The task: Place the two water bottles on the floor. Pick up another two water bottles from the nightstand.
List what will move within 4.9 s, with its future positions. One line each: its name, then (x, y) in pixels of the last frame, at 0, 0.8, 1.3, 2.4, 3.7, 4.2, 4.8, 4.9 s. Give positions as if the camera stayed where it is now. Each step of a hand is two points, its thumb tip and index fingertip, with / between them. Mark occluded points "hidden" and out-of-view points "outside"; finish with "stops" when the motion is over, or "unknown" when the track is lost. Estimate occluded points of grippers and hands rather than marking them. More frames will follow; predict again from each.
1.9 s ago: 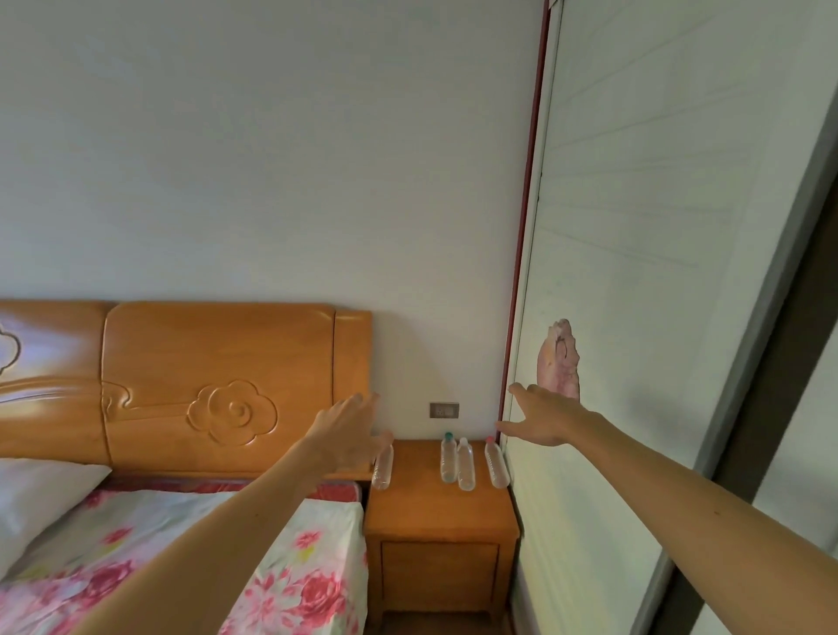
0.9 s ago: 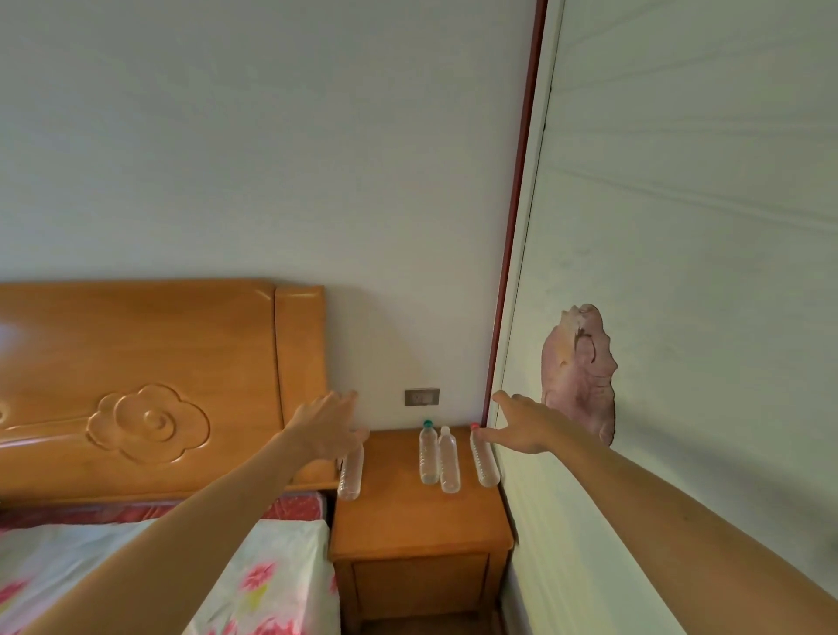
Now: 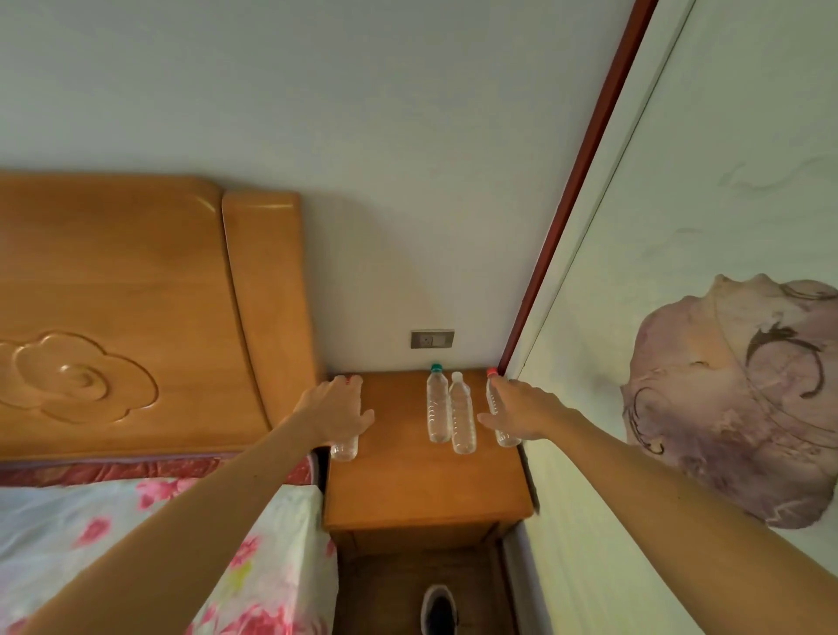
clear water bottle with red cap: (346, 423) (346, 423) (346, 423) (356, 425) (375, 407) (386, 367) (390, 299) (385, 285)
clear water bottle with white cap: (462, 415) (462, 415) (462, 415) (461, 413) (452, 384) (450, 353) (467, 291) (470, 276)
left hand: (375, 405)/(359, 389) (381, 408)/(370, 373) (385, 415)/(370, 397) (378, 413)/(356, 382) (388, 398)/(367, 382) (398, 364)/(374, 319) (411, 296)/(374, 240) (406, 283)/(366, 222)
right hand: (473, 414)/(488, 375) (462, 404)/(471, 383) (458, 416)/(462, 391) (444, 418)/(464, 389) (438, 383)/(458, 362) (428, 357)/(452, 326) (444, 298)/(471, 254) (445, 281)/(474, 234)

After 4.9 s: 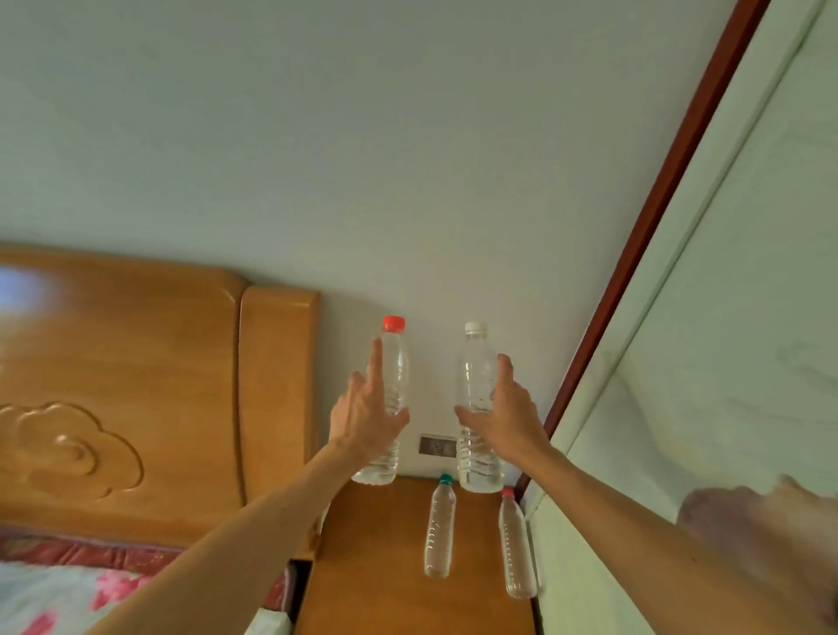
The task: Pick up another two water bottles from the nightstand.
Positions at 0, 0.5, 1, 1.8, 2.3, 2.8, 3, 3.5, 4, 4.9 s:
clear water bottle with red cap: (386, 399) (299, 349) outside hidden hidden hidden hidden hidden hidden hidden
clear water bottle with white cap: (478, 407) (424, 342) (184, 327) hidden hidden hidden hidden hidden hidden hidden
left hand: (409, 402)/(373, 335) (343, 343)/(259, 257) outside unknown
right hand: (451, 407)/(488, 357) (390, 343)/(441, 279) (119, 340)/(179, 236) unknown

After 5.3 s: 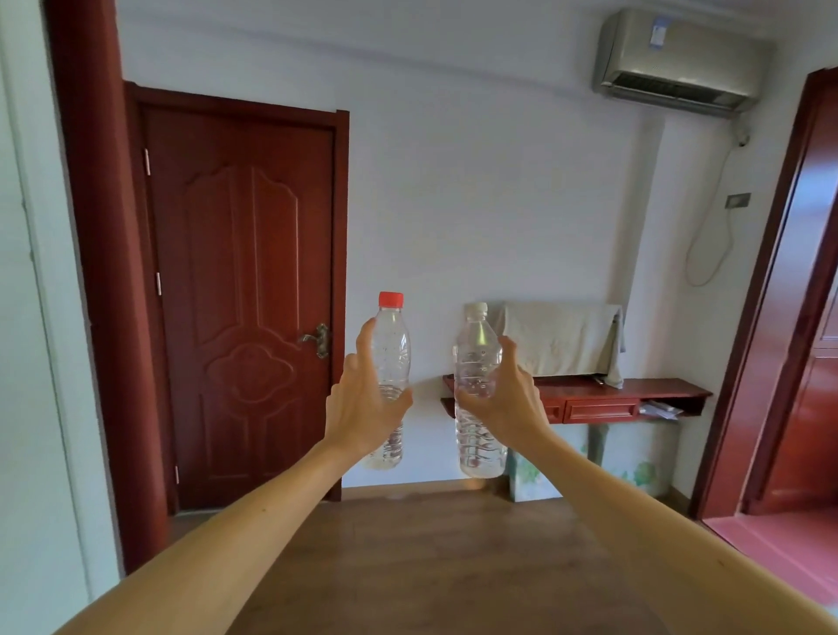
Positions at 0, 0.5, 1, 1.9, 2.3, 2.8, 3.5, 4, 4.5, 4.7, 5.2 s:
clear water bottle with red cap: (389, 380) (345, 351) (330, 340) (344, 315) (342, 310) (322, 307) (294, 295) (279, 292) (262, 285) (255, 283) (225, 286)
clear water bottle with white cap: (479, 390) (427, 357) (401, 341) (394, 315) (388, 315) (363, 309) (330, 297) (315, 292) (292, 287) (284, 285) (253, 286)
left hand: (411, 383)/(375, 317) (365, 354)/(333, 302) (350, 342)/(319, 296) (358, 317)/(337, 283) (354, 313)/(334, 281) (332, 309)/(315, 281) (302, 298)/(288, 274) (288, 295)/(273, 272) (270, 289)/(254, 267) (263, 286)/(247, 265) (233, 288)/(215, 268)
right hand: (458, 389)/(495, 340) (409, 358)/(442, 317) (385, 341)/(413, 306) (383, 316)/(402, 290) (377, 316)/(395, 292) (353, 309)/(369, 287) (323, 298)/(334, 281) (308, 293)/(317, 278) (286, 289)/(293, 275) (279, 287)/(285, 272) (247, 288)/(252, 273)

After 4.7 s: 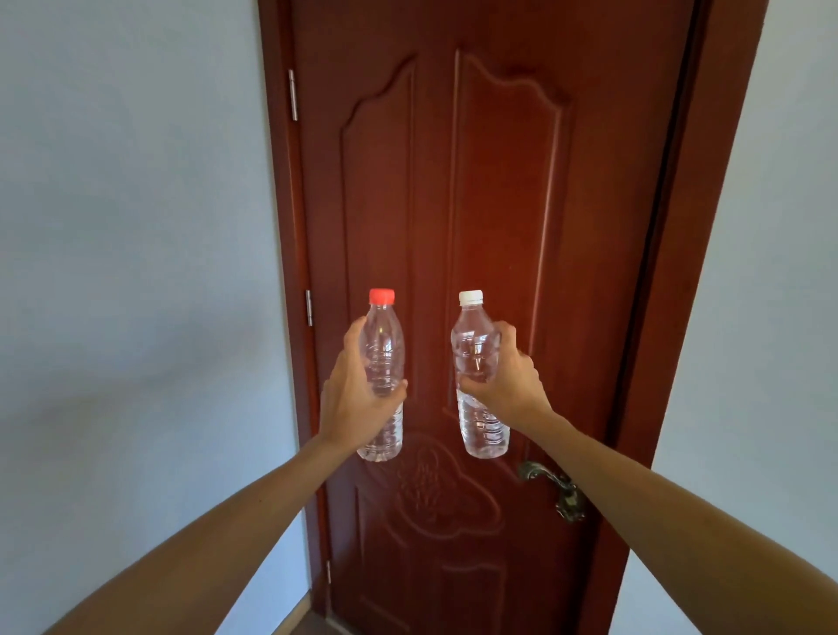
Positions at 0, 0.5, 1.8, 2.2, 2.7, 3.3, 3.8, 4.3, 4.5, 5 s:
clear water bottle with red cap: (382, 374) (322, 363) (52, 346) outside outside outside outside outside outside outside
clear water bottle with white cap: (478, 376) (404, 359) (149, 324) (31, 337) outside outside outside outside outside outside
left hand: (407, 383)/(367, 316) (346, 368)/(302, 316) (92, 343)/(11, 303) outside outside outside outside outside outside outside
right hand: (461, 381)/(486, 335) (388, 365)/(408, 323) (126, 331)/(152, 288) (4, 347)/(23, 294) outside outside outside outside outside outside

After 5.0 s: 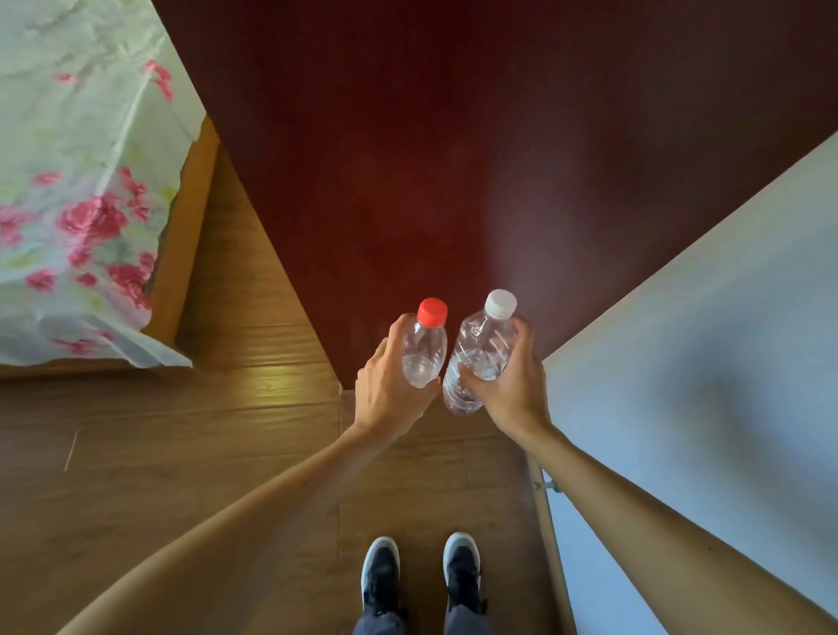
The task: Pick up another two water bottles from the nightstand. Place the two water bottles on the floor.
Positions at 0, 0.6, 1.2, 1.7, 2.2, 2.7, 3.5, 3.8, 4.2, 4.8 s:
clear water bottle with red cap: (423, 351) (448, 417) (442, 443) (429, 440) (421, 437) (415, 427) stops
clear water bottle with white cap: (481, 354) (488, 410) (476, 438) (456, 433) (445, 428) (437, 425) stops
left hand: (444, 375)/(417, 316) (461, 430)/(437, 393) (454, 449)/(431, 426) (441, 446)/(421, 426) (429, 443)/(414, 426) (422, 431)/(404, 418) (421, 433)/(405, 416) (424, 445)/(403, 426) (425, 471)/(399, 456) (417, 477)/(384, 448)
right hand: (455, 368)/(503, 319) (465, 423)/(494, 389) (460, 450)/(483, 428) (445, 444)/(464, 427) (436, 435)/(452, 418) (427, 432)/(443, 414) (424, 432)/(443, 414) (429, 439)/(450, 417) (446, 476)/(460, 442) (462, 467)/(459, 419)

